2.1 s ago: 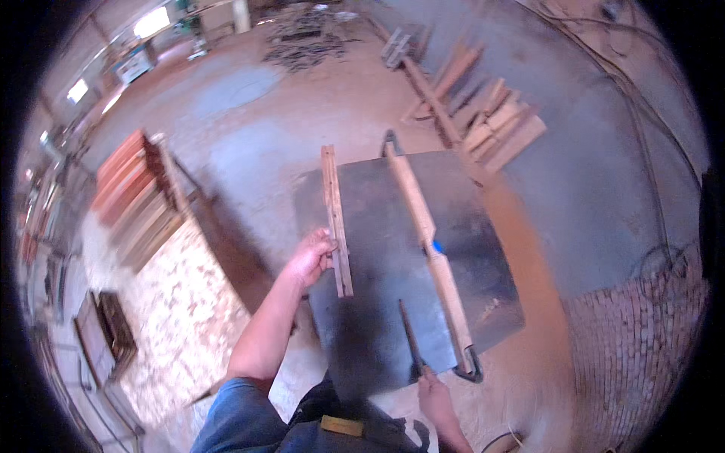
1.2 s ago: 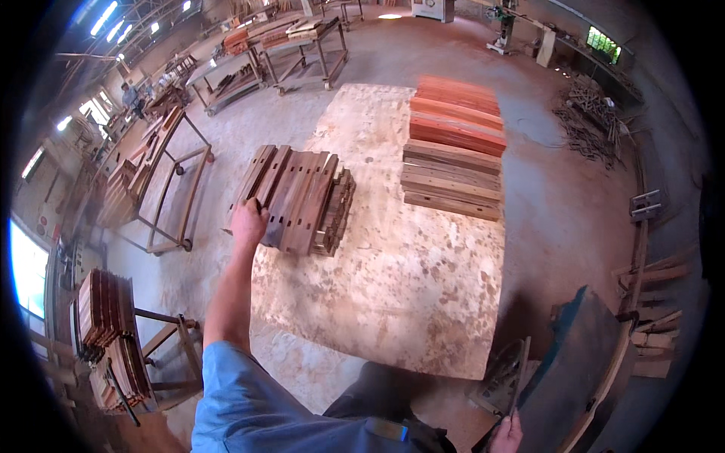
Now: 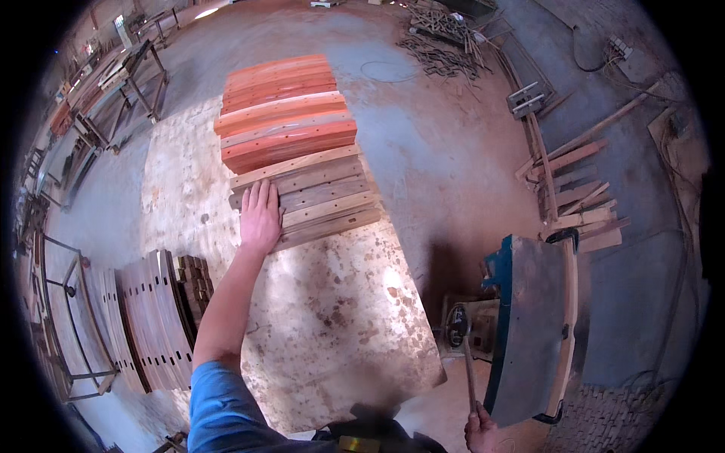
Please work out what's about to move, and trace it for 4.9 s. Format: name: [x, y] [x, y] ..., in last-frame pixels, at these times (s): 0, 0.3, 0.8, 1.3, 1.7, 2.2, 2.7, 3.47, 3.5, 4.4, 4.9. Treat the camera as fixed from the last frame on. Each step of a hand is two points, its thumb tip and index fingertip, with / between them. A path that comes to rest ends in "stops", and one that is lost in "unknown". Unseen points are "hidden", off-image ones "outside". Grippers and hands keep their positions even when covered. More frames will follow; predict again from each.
thin dark push stick: [470, 376] [473, 373] [491, 392] [523, 434] outside [539, 443] [548, 420] [534, 420] [534, 420] outside [519, 448]
brown drilled wooden slat: [300, 181] [295, 178] [394, 276] [488, 367] [516, 382] [524, 385] [510, 376] [507, 382] [507, 383] [520, 396] [526, 364]
left hand: [283, 208]/[272, 184] [277, 195]/[269, 181] [393, 301]/[396, 303] [493, 387]/[503, 390] [525, 399]/[527, 390] [530, 403]/[526, 396] [514, 408]/[511, 394] [511, 410]/[508, 397] [510, 410]/[507, 398] [528, 413]/[529, 402] [540, 379]/[532, 374]
right hand: [471, 415]/[474, 405] [477, 409]/[478, 398] [490, 430]/[491, 419] outside/[517, 451] outside outside [526, 452]/[526, 452] [515, 451]/[511, 452] [514, 451]/[510, 452] outside outside

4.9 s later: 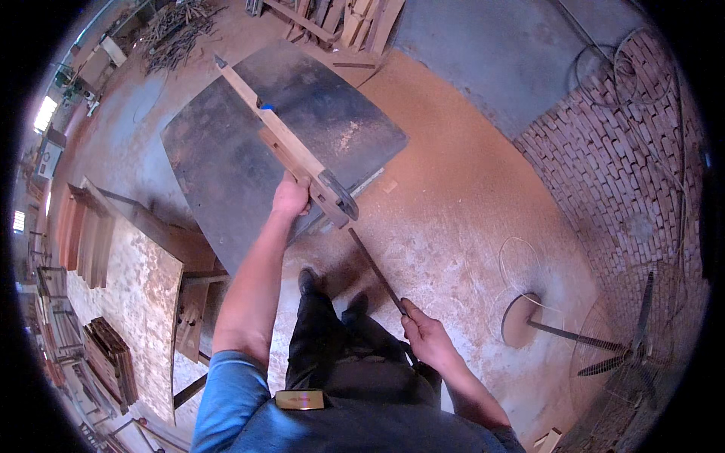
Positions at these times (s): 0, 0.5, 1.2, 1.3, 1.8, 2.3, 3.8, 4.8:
thin dark push stick: [379, 275] [357, 251] [318, 205] [308, 197] [273, 158] [259, 173] [173, 229] [209, 243]
brown drilled wooden slat: [302, 177] [295, 167] [266, 135] [259, 132] [244, 109] [224, 102] [104, 377] hidden
left hand: [307, 177]/[300, 181] [298, 167]/[283, 168] [270, 133]/[264, 139] [261, 128]/[256, 134] [247, 110]/[242, 112] [230, 112]/[236, 113] [115, 386]/[115, 390] [90, 256]/[86, 248]
right hand: [405, 319]/[405, 300] [382, 291]/[384, 272] [333, 237]/[339, 226] [323, 228]/[329, 220] [285, 186]/[294, 178] [275, 202]/[284, 192] [175, 249]/[191, 237] [204, 275]/[226, 268]

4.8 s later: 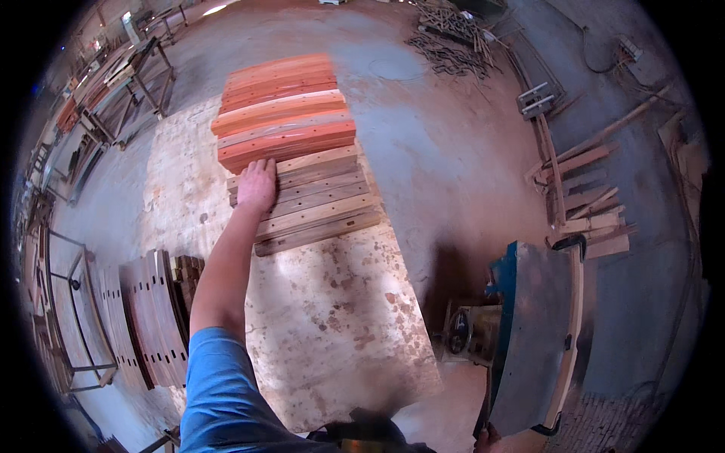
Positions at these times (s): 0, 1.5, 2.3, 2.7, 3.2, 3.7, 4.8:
thin dark push stick: [488, 399] [517, 452] outside outside [528, 435] [545, 399] [523, 405]
pale drilled wooden slat: [293, 163] [529, 422] [541, 396] [545, 395] [552, 370] [558, 328] [566, 320]
left hand: [269, 180]/[270, 161] [505, 416]/[511, 420] [534, 394]/[528, 385] [536, 393]/[530, 386] [545, 366]/[537, 364] [551, 324]/[544, 321] [546, 331]/[548, 326]
right hand: [482, 429]/[486, 425] outside outside outside outside/[524, 448] [538, 426]/[538, 417] [516, 434]/[517, 425]

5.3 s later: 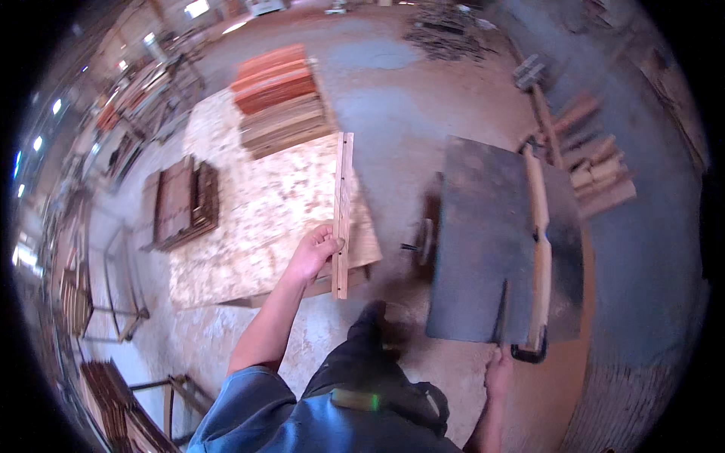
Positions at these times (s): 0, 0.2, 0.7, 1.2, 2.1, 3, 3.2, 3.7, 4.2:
thin dark push stick: [504, 317] [507, 310] [453, 246] [448, 248] [454, 283] [505, 378] [509, 384] [503, 393] [502, 400]
pale drilled wooden slat: [342, 215] [264, 214] [162, 201] hidden hidden hidden hidden hidden hidden
yellowish drilled wooden slat: hidden hidden hidden hidden [297, 141] [448, 262] [467, 277] [478, 297] [492, 303]
left hand: [340, 242]/[344, 234] [265, 236]/[264, 229] [167, 221]/[162, 217] [194, 181]/[186, 168] [288, 162]/[291, 158] [431, 267]/[456, 264] [453, 280]/[476, 277] [473, 287]/[485, 294] [488, 303]/[493, 301]
right hand: [495, 350]/[501, 342] [499, 349]/[505, 341] [456, 278]/[464, 277] [453, 285]/[459, 278] [451, 321]/[461, 314] [496, 415]/[500, 404] [497, 420]/[503, 409] [491, 427]/[496, 418] [488, 435]/[493, 426]

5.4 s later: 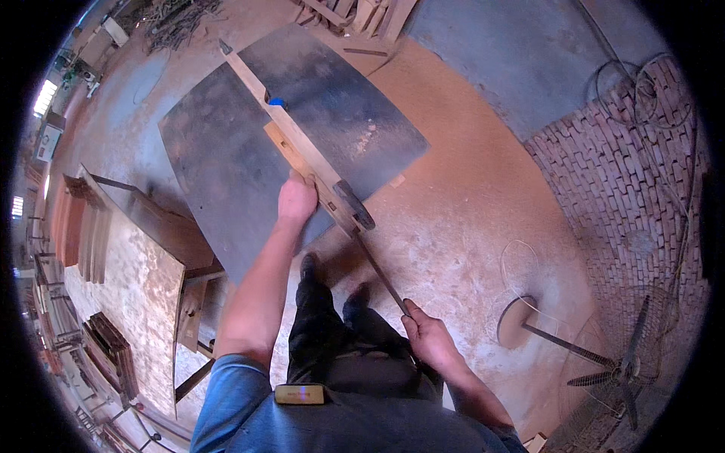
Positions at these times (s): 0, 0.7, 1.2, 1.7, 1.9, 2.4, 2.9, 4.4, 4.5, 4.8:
thin dark push stick: [383, 275] [330, 209] [294, 162] [258, 147] [288, 199] [319, 200] [244, 203] [192, 223] [192, 222] [217, 222]
yellowish drilled wooden slat: [309, 178] [271, 131] [251, 102] [231, 86] [220, 99] [153, 248] [98, 350] hidden hidden hidden
left hand: [310, 175]/[300, 181] [271, 127]/[270, 137] [248, 97]/[249, 107] [240, 89]/[241, 95] [221, 107]/[227, 106] [158, 255]/[162, 255] [114, 362]/[113, 365] [90, 256]/[85, 251] [91, 256]/[85, 251] [111, 252]/[107, 253]
right hand: [405, 319]/[407, 301] [351, 250]/[357, 238] [308, 196]/[318, 188] [274, 174]/[282, 167] [311, 239]/[314, 222] [345, 240]/[348, 227] [259, 240]/[277, 221] [193, 256]/[211, 246] [194, 256]/[212, 245] [232, 257]/[242, 241]

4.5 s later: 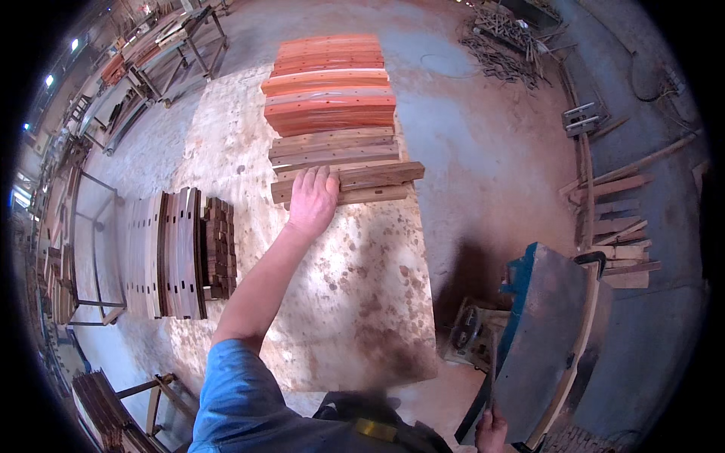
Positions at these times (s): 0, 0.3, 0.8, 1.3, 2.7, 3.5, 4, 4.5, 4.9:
thin dark push stick: [494, 374] [498, 387] [504, 446] outside outside outside [510, 451] [534, 418] [551, 384]
brown drilled wooden slat: [349, 179] [393, 241] [483, 383] [514, 417] [519, 414] [532, 397] [540, 377] [556, 337] [563, 300]
left hand: [332, 188]/[333, 172] [399, 273]/[380, 249] [475, 389]/[474, 376] [511, 412]/[511, 416] [523, 414]/[524, 403] [533, 398]/[529, 389] [543, 376]/[537, 369] [559, 333]/[552, 328] [564, 296]/[558, 292]
right hand: [486, 412]/[489, 406] [492, 427]/[497, 416] outside outside outside outside outside [523, 444]/[524, 436] [538, 411]/[538, 405]

